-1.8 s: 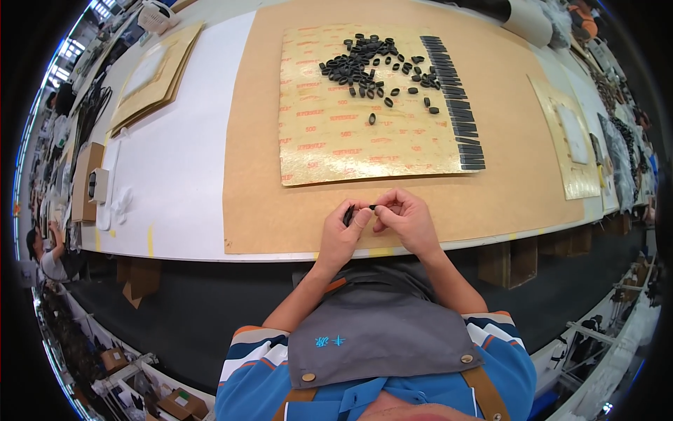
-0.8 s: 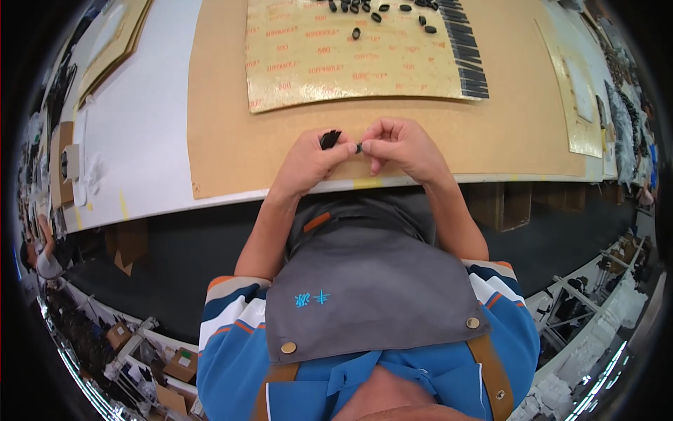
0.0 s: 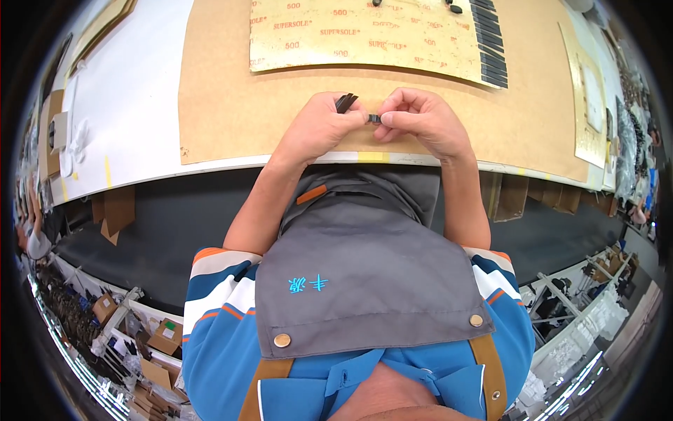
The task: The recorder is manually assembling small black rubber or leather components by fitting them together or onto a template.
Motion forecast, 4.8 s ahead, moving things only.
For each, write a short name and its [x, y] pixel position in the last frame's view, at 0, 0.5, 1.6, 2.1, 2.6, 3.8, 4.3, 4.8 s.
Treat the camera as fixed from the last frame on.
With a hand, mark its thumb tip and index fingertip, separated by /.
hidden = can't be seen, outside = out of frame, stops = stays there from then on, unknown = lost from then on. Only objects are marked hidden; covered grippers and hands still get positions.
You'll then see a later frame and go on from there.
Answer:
bunch of black strips: [345, 103] [346, 104] [346, 109] [336, 109] [315, 102] [332, 112] [336, 105] [337, 99]
small black loop strip: [374, 119] [373, 118] [369, 123] [367, 115] [446, 6] stops
left hand: [364, 117]/[358, 125] [365, 118]/[358, 125] [365, 123]/[363, 125] [363, 121]/[364, 111] [325, 81]/[349, 75] [360, 104]/[357, 117] [364, 114]/[359, 119] [362, 112]/[357, 120]
right hand: [386, 118]/[383, 115] [380, 116]/[385, 114] [375, 122]/[379, 138] [374, 110]/[371, 131] [384, 35]/[393, 32] [373, 113]/[370, 111] [377, 115]/[381, 114] [395, 114]/[384, 107]

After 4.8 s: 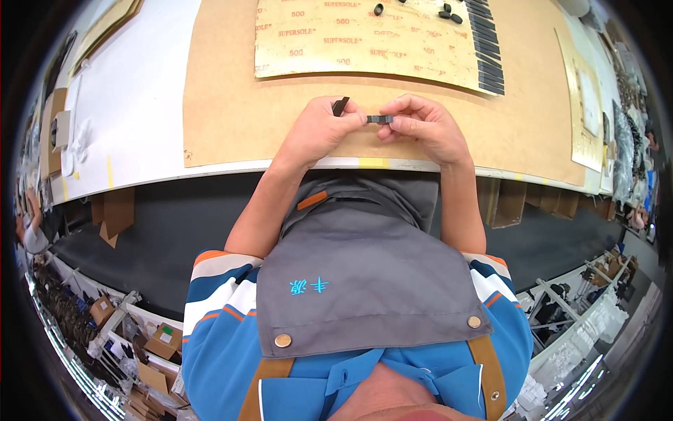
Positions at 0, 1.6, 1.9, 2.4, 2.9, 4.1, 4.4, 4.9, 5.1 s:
bunch of black strips: [340, 106] hidden [346, 112] [344, 108] [322, 111] [326, 103] [324, 107] [334, 116] [338, 117]
small black loop strip: [379, 120] [374, 124] [372, 125] [372, 123] [376, 67] [412, 22] [423, 11] stops
small black loop strip: hidden hidden hidden hidden hidden [413, 28] [359, 99] [361, 130] [363, 128]
right hand: [395, 121]/[385, 114] [380, 122]/[384, 118] [376, 123]/[381, 118] [380, 117]/[379, 134] [374, 80]/[378, 92] [432, 45]/[431, 45] [374, 97]/[372, 99] [373, 129]/[369, 128] [371, 130]/[368, 130]

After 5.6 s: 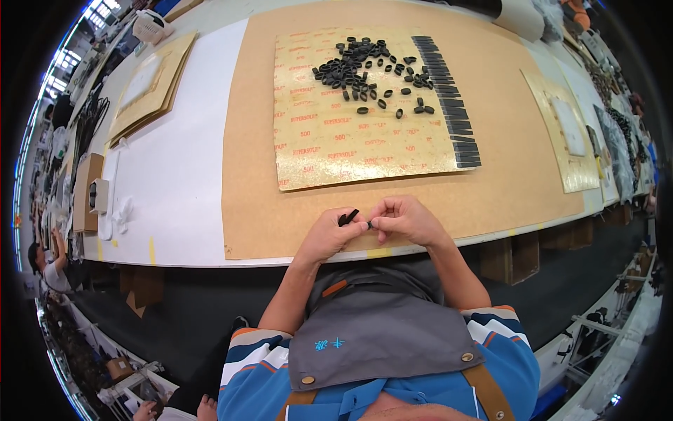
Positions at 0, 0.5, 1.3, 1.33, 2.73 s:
right hand: [375, 221]/[373, 221] [389, 215]/[379, 210] [379, 217]/[379, 216] stops

